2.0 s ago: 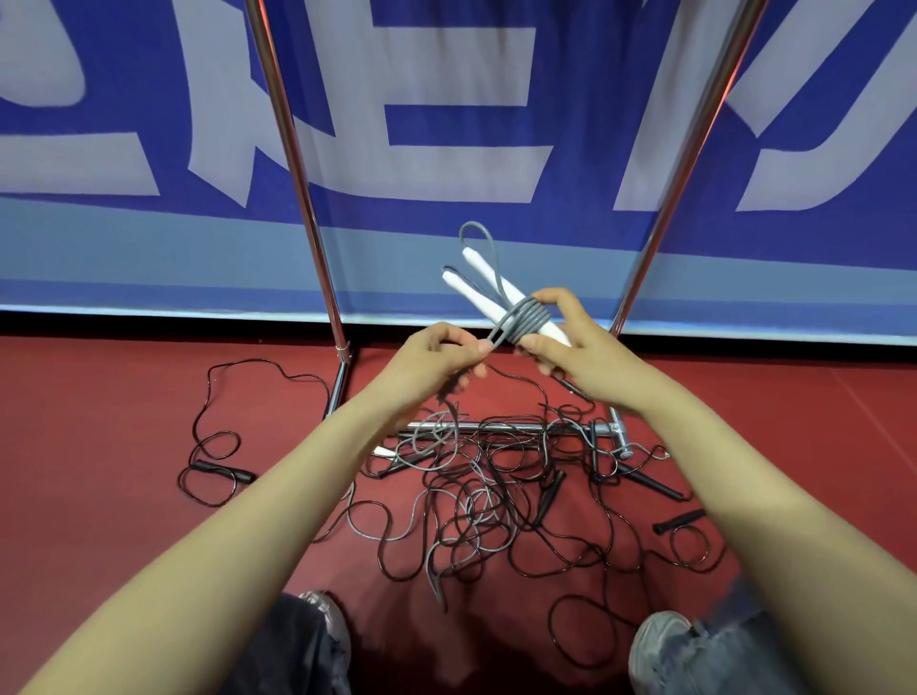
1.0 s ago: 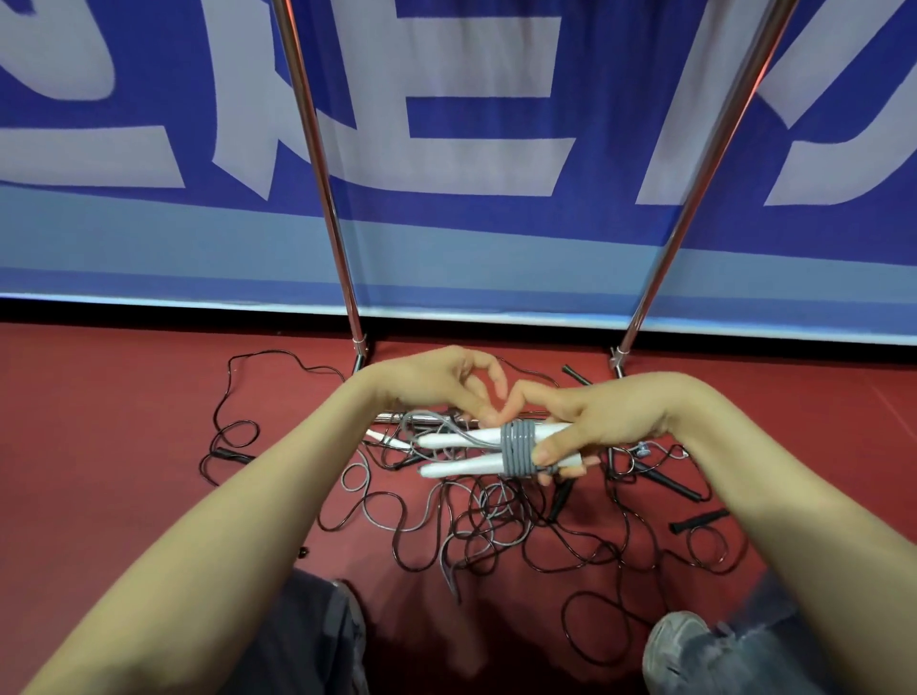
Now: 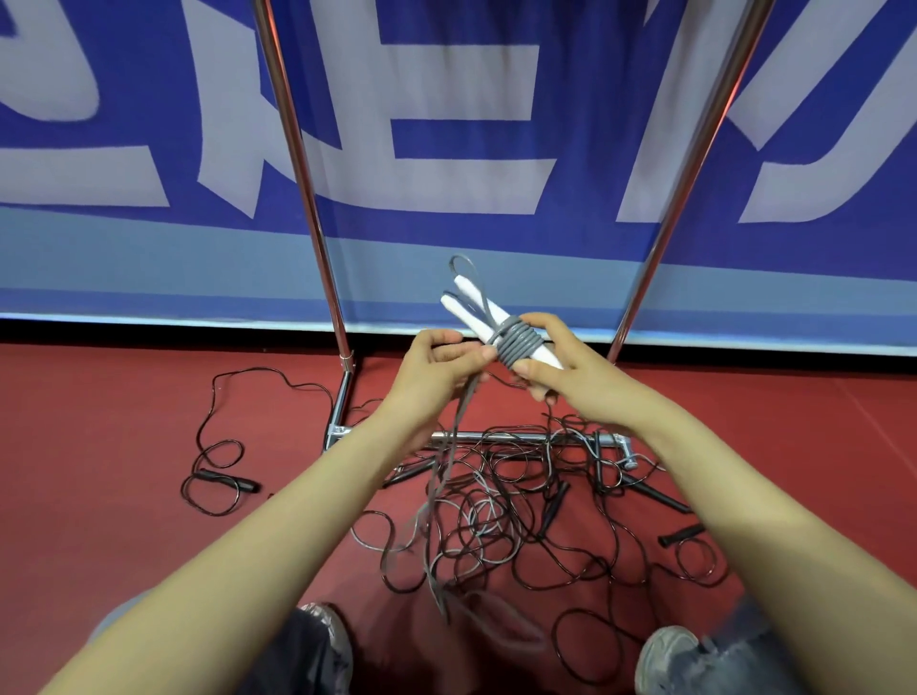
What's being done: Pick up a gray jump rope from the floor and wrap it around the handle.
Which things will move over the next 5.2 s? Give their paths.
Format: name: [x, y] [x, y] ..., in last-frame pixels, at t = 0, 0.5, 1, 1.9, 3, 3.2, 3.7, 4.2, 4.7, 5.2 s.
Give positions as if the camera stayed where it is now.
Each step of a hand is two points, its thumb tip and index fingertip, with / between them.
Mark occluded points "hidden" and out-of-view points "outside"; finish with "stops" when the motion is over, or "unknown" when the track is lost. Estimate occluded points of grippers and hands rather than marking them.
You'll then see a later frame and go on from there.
gray jump rope with white handles: [513, 341] [515, 340] [512, 343] [512, 357] [513, 359] [517, 360] [528, 352] [507, 446] [536, 336] [554, 317]
left hand: [493, 349]/[471, 335] [493, 347]/[485, 342] [491, 349]/[475, 344] [503, 369]/[502, 375] [494, 386]/[497, 361] [500, 385]/[497, 356] [462, 374]/[475, 372] [488, 402]/[490, 365] [474, 359]/[476, 360] [482, 353]/[486, 358]
right hand: [513, 364]/[508, 326] [512, 361]/[521, 325] [509, 367]/[513, 326] [508, 378]/[509, 337] [499, 337]/[503, 323] [502, 335]/[500, 335] [518, 311]/[511, 280] [489, 464]/[476, 417] [528, 343]/[531, 305] [526, 328]/[539, 301]

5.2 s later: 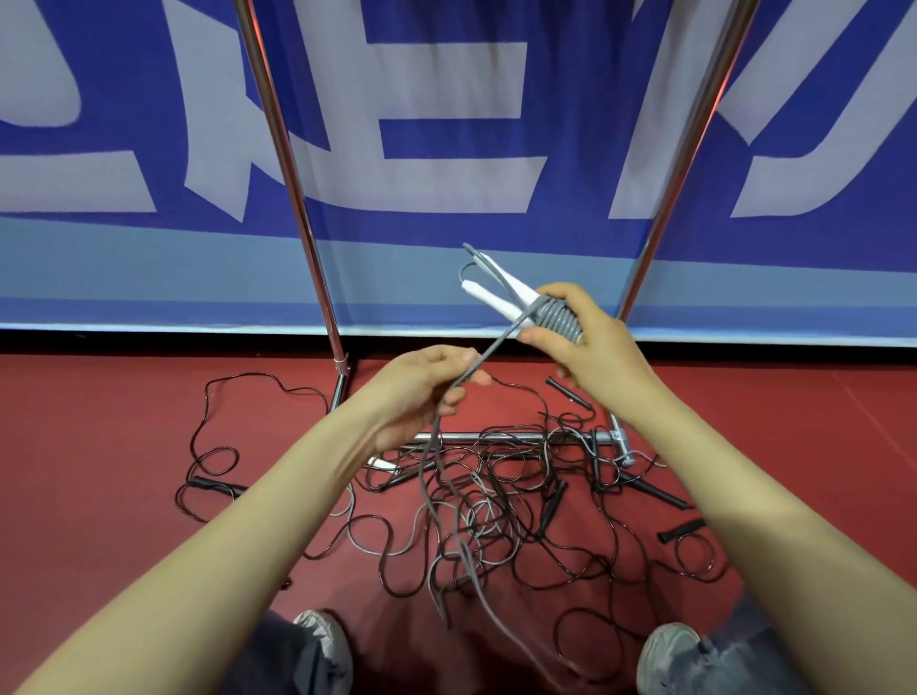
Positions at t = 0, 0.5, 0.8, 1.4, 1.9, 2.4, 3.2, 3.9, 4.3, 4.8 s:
gray jump rope with white handles: [547, 317] [545, 332] [512, 408] [523, 345] [526, 343] [537, 336] [506, 352] [519, 347] [494, 413] [508, 381]
left hand: [475, 355]/[480, 360] [484, 367]/[479, 377] [457, 387]/[461, 370] [485, 366]/[479, 373] [497, 377]/[476, 384] [453, 362]/[454, 364] [470, 347]/[468, 346] [469, 375]/[454, 369] [451, 407]/[457, 380] [486, 375]/[483, 356]
right hand: [519, 329]/[532, 301] [546, 287]/[538, 313] [487, 378]/[477, 357] [513, 347]/[509, 314] [520, 312]/[510, 298] [534, 299]/[527, 296] [507, 355]/[493, 317] [508, 333]/[506, 312] [479, 411]/[475, 395] [480, 388]/[479, 361]

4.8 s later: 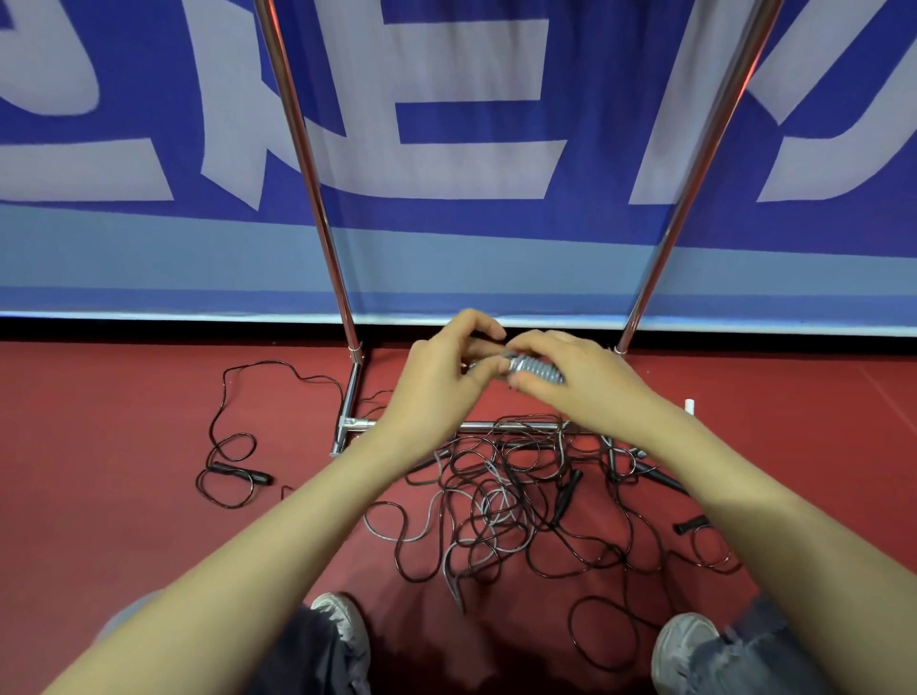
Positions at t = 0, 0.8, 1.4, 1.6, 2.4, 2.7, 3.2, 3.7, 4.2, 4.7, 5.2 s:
gray jump rope with white handles: [530, 368] [543, 348] [553, 337] [558, 334] [537, 364] [564, 336] [559, 341] [534, 437] [538, 355] stops
left hand: [507, 363]/[505, 343] [514, 347]/[495, 319] [478, 368]/[493, 368] [471, 359]/[472, 343] [491, 352]/[484, 336] [473, 347]/[472, 351] [471, 359]/[471, 345] [491, 389]/[482, 355] [494, 347]/[475, 331] [491, 338]/[476, 331] [475, 341]/[480, 348]
right hand: [501, 375]/[500, 348] [534, 314]/[536, 309] [547, 298]/[549, 299] [553, 295]/[552, 294] [513, 366]/[508, 335] [548, 319]/[550, 295] [548, 325]/[539, 297] [513, 447]/[508, 414] [521, 344]/[514, 298] [520, 341]/[513, 298] [519, 348]/[510, 307]

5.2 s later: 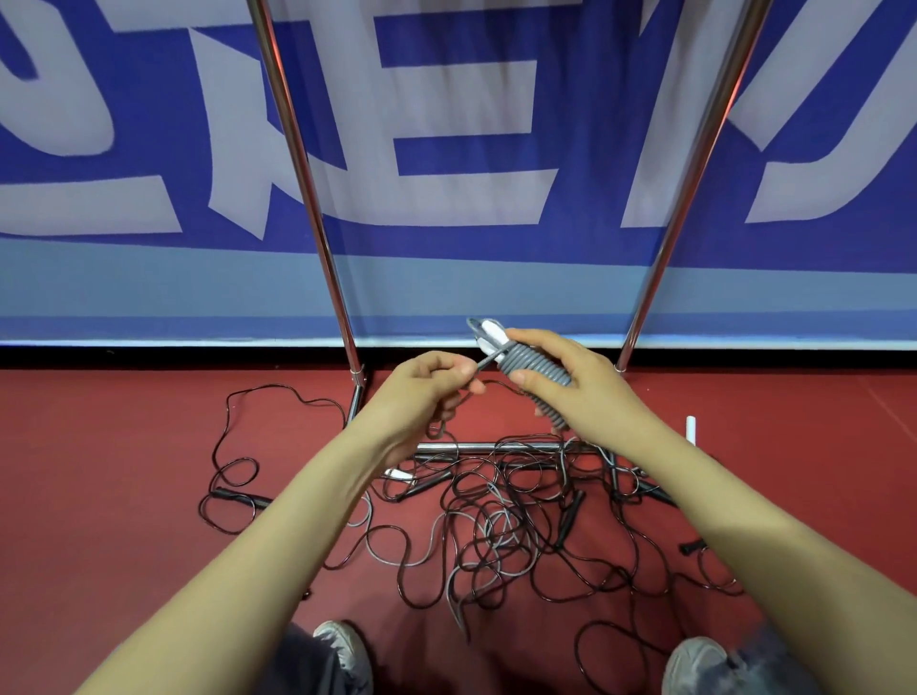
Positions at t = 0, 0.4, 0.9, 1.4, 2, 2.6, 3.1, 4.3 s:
gray jump rope with white handles: [532, 374] [528, 375] [518, 374] [470, 385] [471, 413] [476, 427] [487, 426] [491, 435]
left hand: [472, 366]/[477, 372] [479, 358]/[475, 364] [473, 351]/[485, 341] [461, 333]/[473, 333] [476, 367]/[483, 366] [495, 377]/[509, 367] [498, 376]/[489, 335] [494, 378]/[501, 354]
right hand: [515, 372]/[505, 332] [514, 362]/[508, 317] [505, 366]/[507, 312] [488, 339]/[478, 307] [558, 328]/[564, 319] [545, 378]/[545, 380] [525, 377]/[505, 361] [512, 373]/[500, 348]

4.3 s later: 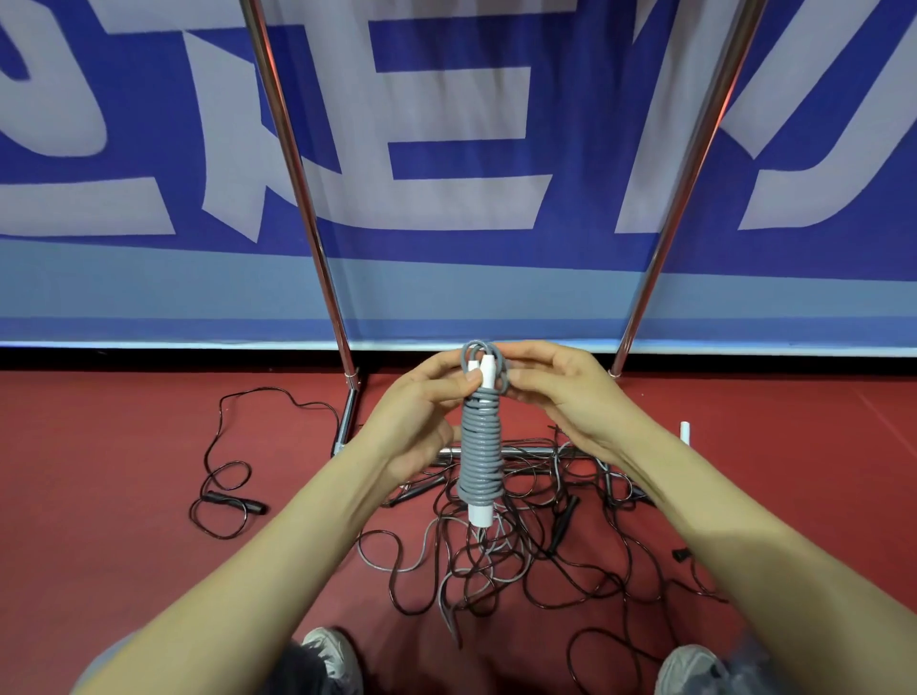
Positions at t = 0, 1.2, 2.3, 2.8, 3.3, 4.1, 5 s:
gray jump rope with white handles: [480, 441] [468, 449] [467, 452] [492, 448] [494, 427] [483, 465] [509, 474]
left hand: [484, 385]/[492, 360] [491, 386]/[484, 375] [488, 390]/[484, 391] [533, 399]/[505, 375] [536, 387]/[536, 375] [552, 420]/[550, 403] [510, 454]/[509, 419]
right hand: [502, 379]/[491, 354] [507, 387]/[491, 352] [488, 410]/[491, 401] [499, 375]/[506, 375] [545, 335]/[548, 338] [557, 334]/[559, 339] [529, 347]/[524, 352]

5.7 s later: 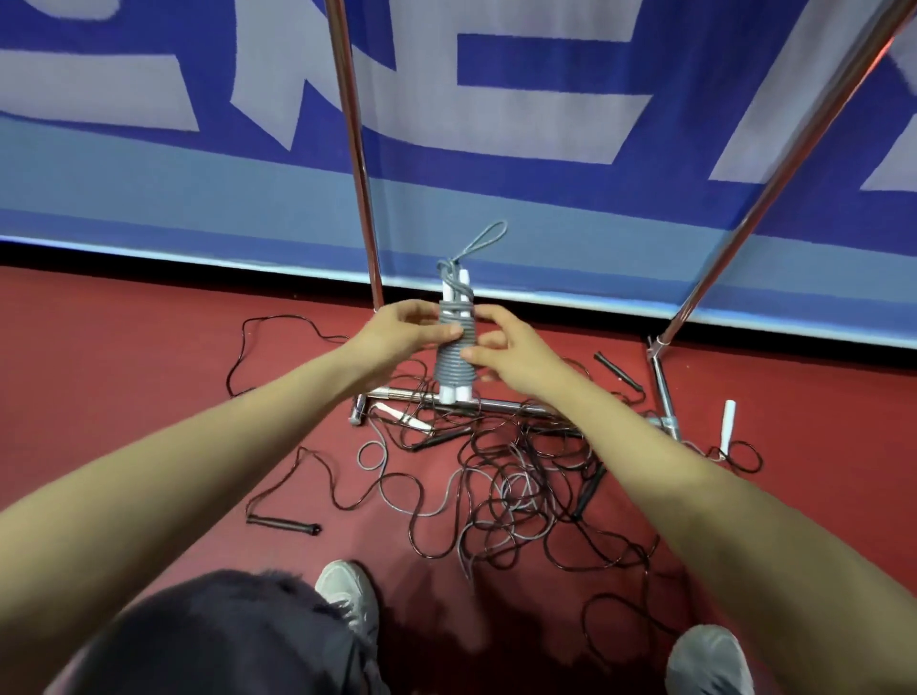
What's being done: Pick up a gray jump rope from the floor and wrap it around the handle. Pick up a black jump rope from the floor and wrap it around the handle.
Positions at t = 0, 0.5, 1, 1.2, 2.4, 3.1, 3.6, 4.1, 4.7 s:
gray jump rope with white handles: [456, 344] [324, 445] [272, 528] [293, 506] [272, 523] [355, 463] [355, 463] hidden hidden
black jump rope: [566, 490] [566, 490] [566, 490] [566, 490] [566, 490] [566, 490] [542, 491] [571, 419] [568, 368]
left hand: [455, 339]/[452, 317] [326, 463]/[317, 452] [274, 550]/[260, 544] [293, 529]/[283, 523] [318, 493]/[318, 473] [511, 455]/[510, 452] [501, 465]/[509, 440] [568, 438]/[579, 414] [583, 329]/[593, 334]
right hand: [462, 355]/[464, 318] [347, 450]/[353, 423] [336, 524]/[316, 504] [364, 492]/[349, 467] [369, 477]/[353, 451] [548, 463]/[554, 450] [553, 464]/[545, 461] [592, 369]/[589, 374] [650, 318]/[584, 341]

